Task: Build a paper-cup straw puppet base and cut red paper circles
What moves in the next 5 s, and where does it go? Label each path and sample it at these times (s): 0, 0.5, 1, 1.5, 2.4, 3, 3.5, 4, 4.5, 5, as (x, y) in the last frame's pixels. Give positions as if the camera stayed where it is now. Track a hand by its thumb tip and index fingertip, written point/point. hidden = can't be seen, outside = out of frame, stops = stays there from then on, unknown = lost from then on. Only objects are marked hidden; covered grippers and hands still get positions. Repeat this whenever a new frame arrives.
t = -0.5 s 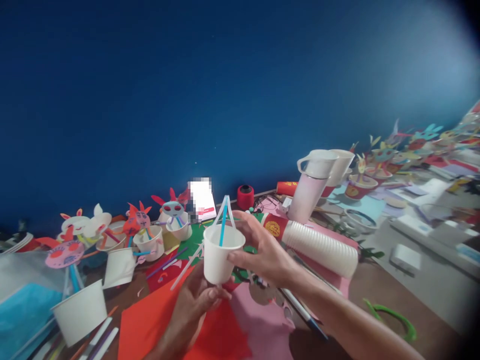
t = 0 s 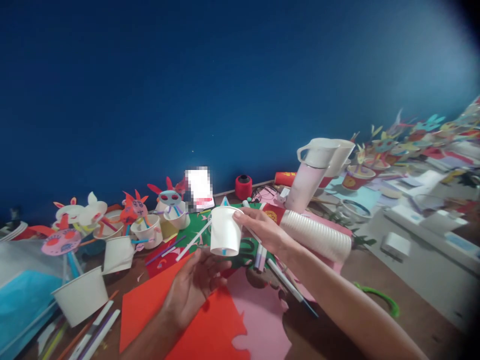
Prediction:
white paper cup with blue and white straws attached: (226, 232) (213, 255) (177, 241) (162, 252) (161, 246) (183, 224) (190, 219) (192, 220) (197, 215) (195, 243)
left hand: (205, 250)/(214, 251) (175, 242)/(189, 229) (174, 254)/(166, 220) (160, 259)/(165, 235) (157, 246)/(161, 222) (161, 230)/(170, 226) (161, 231)/(166, 224) (169, 233)/(171, 231) (177, 239)/(174, 220) (176, 240)/(193, 239)
right hand: (234, 214)/(226, 218) (224, 265)/(214, 220) (223, 245)/(220, 208) (226, 243)/(218, 222) (226, 255)/(216, 244) (210, 269)/(203, 268) (216, 246)/(216, 254) (225, 240)/(223, 247) (232, 216)/(230, 221) (229, 224)/(230, 230)

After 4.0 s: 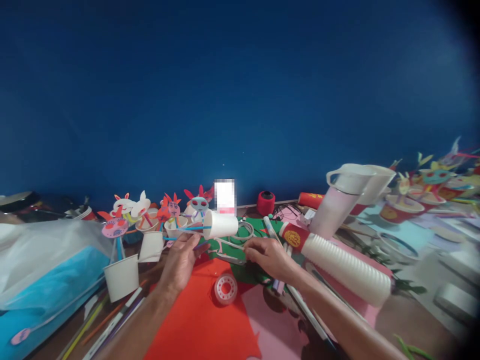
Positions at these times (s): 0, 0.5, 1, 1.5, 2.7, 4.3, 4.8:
white paper cup with blue and white straws attached: (221, 225) (225, 222) (223, 247) (220, 263) (200, 239) (226, 278) (232, 274)
black-handled scissors: (258, 267) (258, 267) (258, 267) (258, 267) (258, 267) (247, 253) (248, 244)
left hand: (201, 234)/(202, 232) (207, 240)/(205, 223) (206, 240)/(219, 243) (223, 260)/(229, 244) (198, 234)/(198, 217) (230, 279)/(225, 243) (213, 245)/(233, 242)
right hand: (248, 250)/(246, 256) (257, 227)/(255, 233) (256, 235)/(256, 241) (248, 240)/(248, 246) (267, 271)/(254, 264) (239, 270)/(240, 244) (245, 252)/(241, 240)

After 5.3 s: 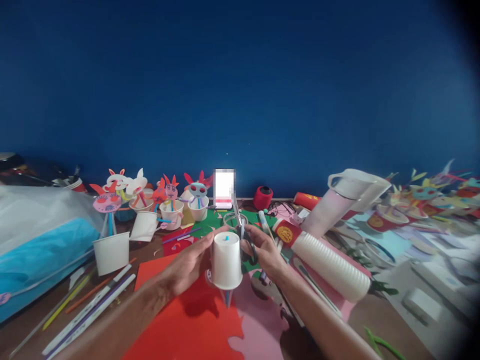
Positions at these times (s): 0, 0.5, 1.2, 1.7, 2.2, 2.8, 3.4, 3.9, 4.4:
white paper cup with blue and white straws attached: (227, 260) (225, 254) (221, 262) (219, 267) (219, 270) (217, 279) (196, 233) (193, 230) (202, 239)
black-handled scissors: (243, 232) (241, 232) (240, 236) (241, 236) (244, 237) (244, 245) (247, 248) (250, 258) (253, 264)
left hand: (213, 232)/(228, 227) (218, 229)/(235, 235) (228, 245)/(230, 239) (227, 250)/(228, 247) (219, 241)/(233, 242) (222, 264)/(233, 253) (194, 216)/(201, 210) (187, 216)/(196, 207) (196, 223)/(201, 210)
right hand: (240, 242)/(237, 231) (237, 237)/(234, 233) (233, 247)/(232, 233) (236, 247)/(235, 232) (235, 251)/(237, 229) (237, 257)/(233, 235) (247, 255)/(242, 244) (261, 269)/(256, 263) (217, 281)/(216, 289)

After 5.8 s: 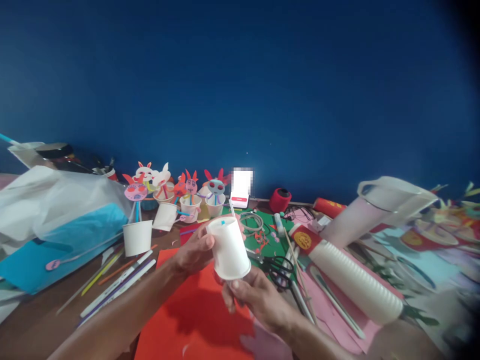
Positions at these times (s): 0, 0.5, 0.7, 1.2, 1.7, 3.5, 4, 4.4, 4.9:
white paper cup with blue and white straws attached: (229, 249) (234, 254) (234, 255) (232, 255) (226, 246) (231, 272) (229, 269) (228, 268) (226, 266)
black-handled scissors: (270, 267) (270, 267) (270, 267) (270, 267) (270, 267) (274, 267) (270, 266) (267, 265) (265, 257)
left hand: (214, 238)/(236, 218) (217, 245)/(240, 218) (217, 246)/(240, 220) (219, 245)/(242, 223) (213, 240)/(234, 215) (237, 274)/(244, 258) (236, 270)/(242, 258) (235, 267)/(240, 259) (232, 267)/(238, 256)
right hand: (234, 284)/(224, 288) (231, 282)/(230, 296) (232, 282)/(223, 291) (228, 284)/(227, 297) (272, 260)/(265, 250) (285, 299)/(261, 258) unknown

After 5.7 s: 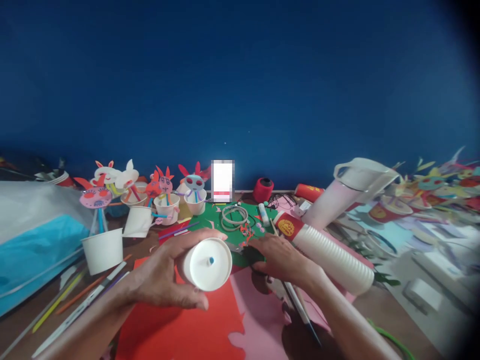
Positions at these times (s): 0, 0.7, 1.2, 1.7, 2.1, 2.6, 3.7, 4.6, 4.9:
white paper cup with blue and white straws attached: (208, 264) (196, 249) (184, 232) (193, 226) (203, 235) (219, 240) (217, 232) (221, 244) (218, 245)
black-handled scissors: (251, 253) (255, 269) stops
left hand: (201, 310)/(217, 235) (171, 232)/(214, 222) (162, 216)/(201, 207) (175, 210)/(207, 209) (193, 218)/(211, 219) (203, 221)/(223, 223) (208, 227)/(223, 222) (211, 224)/(227, 226) (215, 233)/(225, 225)
right hand: (258, 263)/(247, 247) (271, 321)/(253, 313) unknown

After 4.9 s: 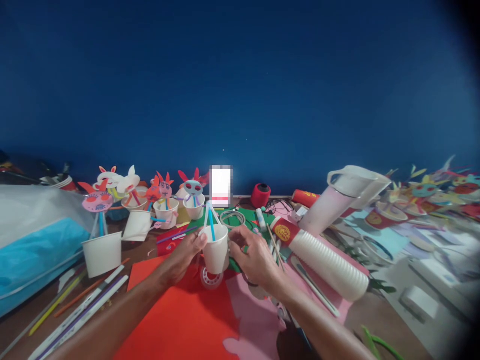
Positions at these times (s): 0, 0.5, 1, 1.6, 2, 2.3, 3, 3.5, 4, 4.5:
white paper cup with blue and white straws attached: (215, 249) (210, 248) (210, 254) (212, 261) (210, 274) (211, 276) (206, 273) (205, 267) (207, 264) (214, 255)
left hand: (211, 237)/(222, 230) (213, 236)/(212, 228) (212, 238)/(217, 236) (207, 250)/(223, 245) (200, 292)/(222, 256) (202, 302)/(221, 255) (195, 290)/(224, 245) (194, 273)/(220, 237) (199, 272)/(221, 237) (206, 250)/(225, 229)
right hand: (232, 243)/(228, 243) (233, 244)/(227, 243) (238, 242)/(230, 245) (233, 252)/(235, 236) (235, 282)/(230, 276) (236, 287)/(231, 279) (240, 284)/(227, 275) (243, 274)/(234, 276) (242, 264)/(235, 256) (230, 261)/(232, 216)

